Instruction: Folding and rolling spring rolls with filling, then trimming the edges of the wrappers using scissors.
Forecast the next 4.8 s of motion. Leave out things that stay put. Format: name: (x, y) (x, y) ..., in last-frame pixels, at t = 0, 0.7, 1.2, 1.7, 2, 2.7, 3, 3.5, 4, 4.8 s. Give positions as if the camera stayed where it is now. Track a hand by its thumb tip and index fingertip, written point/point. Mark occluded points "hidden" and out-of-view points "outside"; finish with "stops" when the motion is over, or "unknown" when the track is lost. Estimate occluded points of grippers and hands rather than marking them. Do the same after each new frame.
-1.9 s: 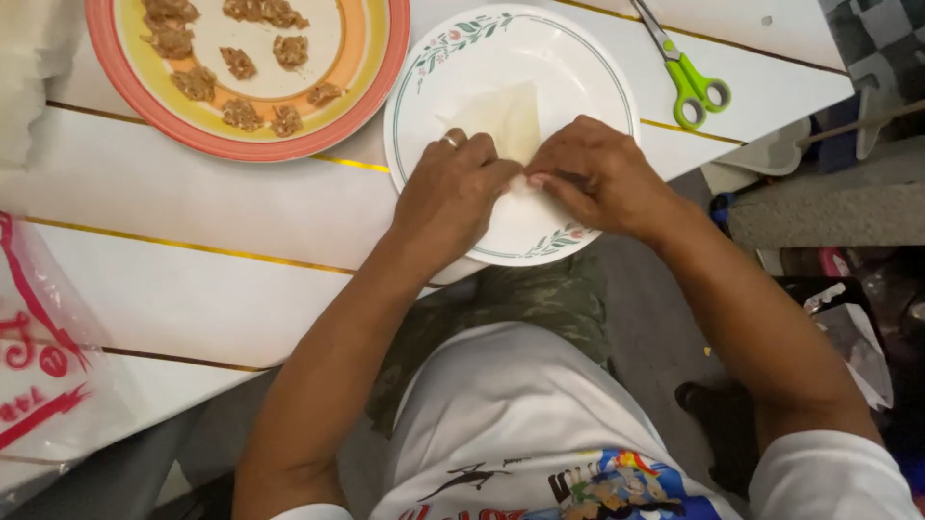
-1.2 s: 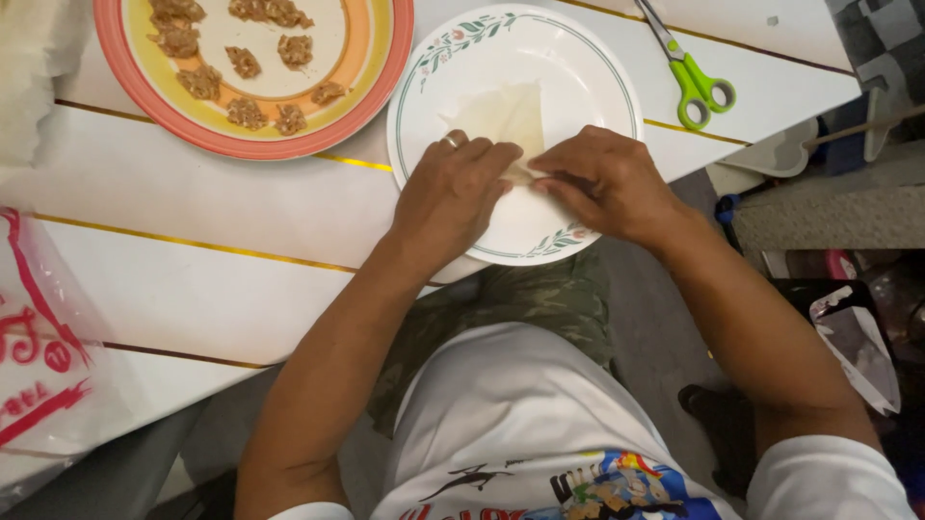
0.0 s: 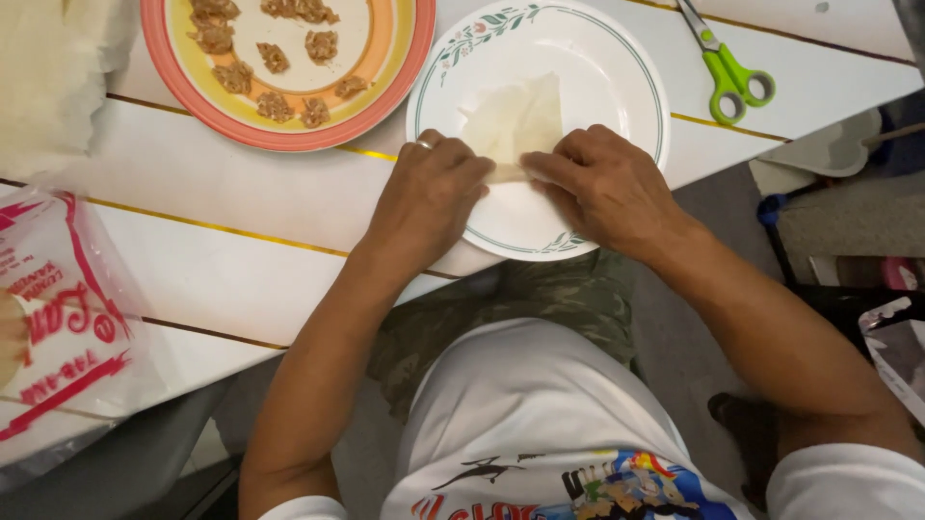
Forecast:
filled spring roll wrapper: (516, 133) (515, 130) (524, 128) (533, 131) (546, 126) (548, 137) (533, 140) stops
left hand: (481, 184)/(490, 167) (477, 179)/(475, 183) (489, 169)/(497, 176) (497, 165)/(490, 121) (509, 165)/(503, 119) (533, 189)/(511, 130) (542, 204)/(550, 171) (515, 204)/(528, 176) (536, 216)/(538, 169) (530, 214)/(532, 167)
right hand: (542, 178)/(531, 169) (546, 177)/(507, 169) (546, 178)/(515, 169) (549, 185)/(527, 153) (550, 185)/(535, 179) (558, 202)/(548, 141) (527, 127)/(541, 148) (521, 138)/(532, 145) (538, 130)/(527, 78) (527, 114)/(537, 69)

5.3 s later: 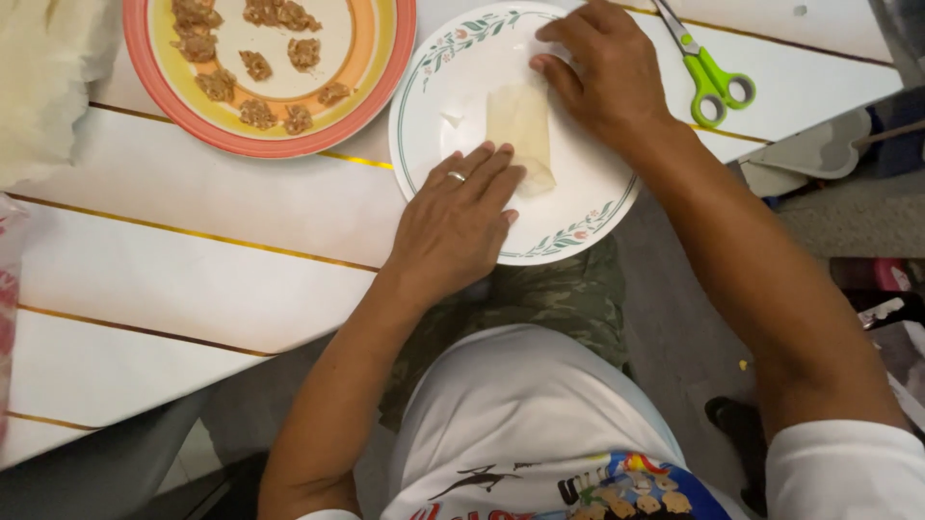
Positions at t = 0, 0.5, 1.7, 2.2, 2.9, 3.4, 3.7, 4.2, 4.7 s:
green-handled scissors: (698, 62) (698, 62) (698, 62) (698, 62) (702, 68) (716, 104) (729, 140) (713, 185) (652, 204)
left hand: (508, 211)/(518, 169) (509, 213)/(519, 164) (498, 208)/(517, 166) (495, 205)/(518, 168) (496, 202)/(519, 168) (496, 203)/(517, 170) (497, 203)/(517, 171) (517, 196)/(517, 174) (530, 196)/(519, 175)
right hand: (538, 57)/(545, 33) (537, 94)/(534, 83) (515, 93)/(516, 48) (513, 103)/(521, 57) (717, 96)/(717, 80) (726, 144)/(745, 125) (735, 188)/(762, 167) (741, 214)/(738, 177) (694, 227)/(688, 187)

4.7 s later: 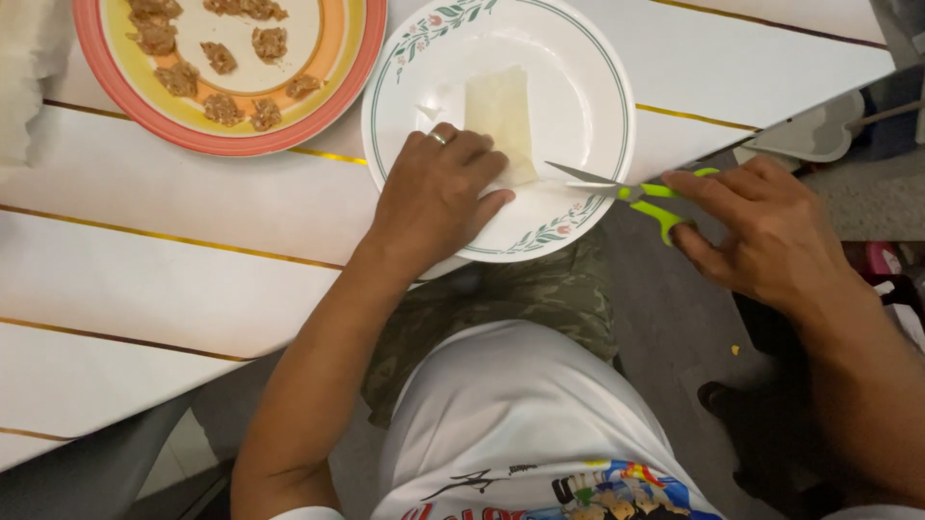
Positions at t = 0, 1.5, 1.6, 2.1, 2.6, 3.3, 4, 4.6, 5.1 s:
green-handled scissors: (636, 195) (607, 185) (608, 181) (594, 176) (587, 174) (583, 171) (581, 172) (573, 170) (572, 172)
left hand: (506, 191)/(493, 170) (487, 152)/(500, 122) (489, 155)/(500, 116) (487, 157)/(498, 117) (487, 158)/(498, 118) (482, 158)/(497, 122) (482, 158)/(496, 120) (488, 167)/(496, 114) (478, 174)/(493, 115)
right hand: (675, 220)/(668, 179) (654, 227)/(637, 169) (653, 224)/(638, 166) (643, 218)/(627, 162) (637, 216)/(620, 161) (634, 211)/(609, 159) (639, 198)/(610, 159) (628, 205)/(601, 155) (627, 206)/(597, 159)

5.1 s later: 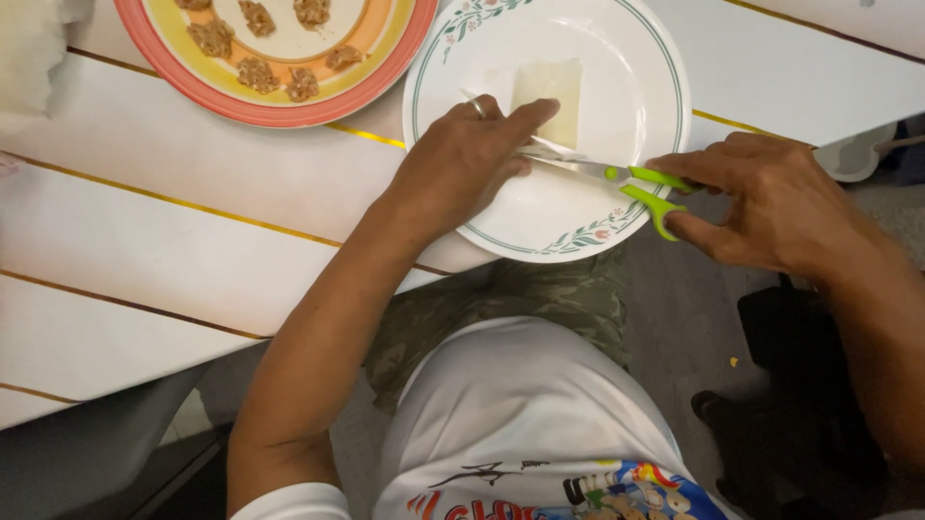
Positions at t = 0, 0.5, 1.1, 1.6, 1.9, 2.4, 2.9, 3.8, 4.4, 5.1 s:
green-handled scissors: (623, 176) (622, 177) (615, 178) (613, 176) (611, 176) (603, 174) (603, 171) (632, 165) (750, 85) (756, 67)
left hand: (521, 169)/(547, 109) (518, 165)/(551, 98) (519, 165)/(547, 90) (517, 171)/(547, 93) (519, 168)/(548, 93) (520, 168)/(547, 92) (519, 170)/(546, 90) (519, 171)/(543, 88) (523, 173)/(546, 93) (519, 169)/(542, 96)
right hand: (676, 218)/(651, 165) (676, 213)/(655, 161) (672, 211)/(652, 162) (673, 215)/(650, 157) (674, 212)/(647, 161) (668, 208)/(644, 159) (669, 196)/(647, 151) (684, 191)/(666, 150) (766, 126)/(793, 122) (566, 157)/(555, 150)

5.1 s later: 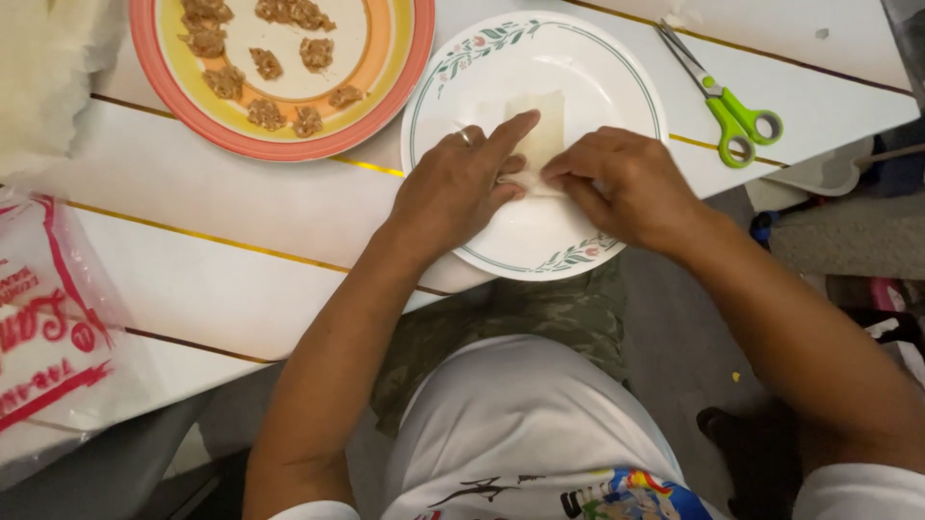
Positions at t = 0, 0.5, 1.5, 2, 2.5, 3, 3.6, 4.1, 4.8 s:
trimmed strip of wrapper: hidden hidden (684, 73) (664, 51) stops
left hand: (512, 192)/(531, 126) (518, 194)/(533, 127) (516, 191)/(527, 178) (516, 196)/(532, 134) (515, 194)/(528, 181) (521, 192)/(531, 176) (521, 187)/(529, 175) (522, 186)/(528, 177) (493, 177)/(518, 175)
right hand: (556, 180)/(546, 174) (533, 181)/(526, 163) (726, 90)/(696, 63) (545, 194)/(535, 183) (558, 204)/(553, 184) (558, 207)/(553, 178) (559, 131)/(554, 116) (548, 97)/(561, 85) outside

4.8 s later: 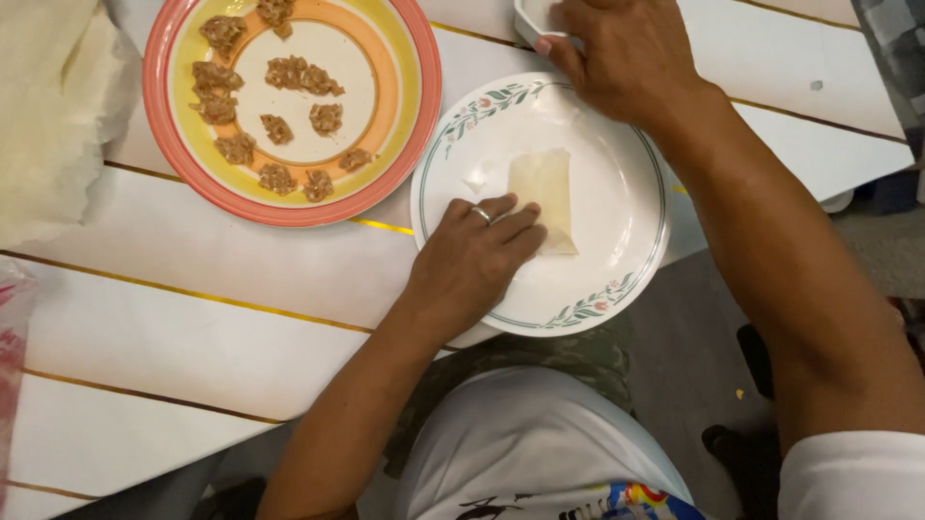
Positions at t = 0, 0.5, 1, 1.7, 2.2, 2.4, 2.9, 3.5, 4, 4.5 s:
right hand: (545, 39)/(566, 36) (576, 58)/(573, 22) (556, 229)/(536, 134) (582, 236)/(559, 148) (568, 281)/(533, 192) (580, 287)/(546, 191) (587, 253)/(575, 155) (536, 33)/(580, 45) (589, 250)/(551, 164) (574, 257)/(556, 159)

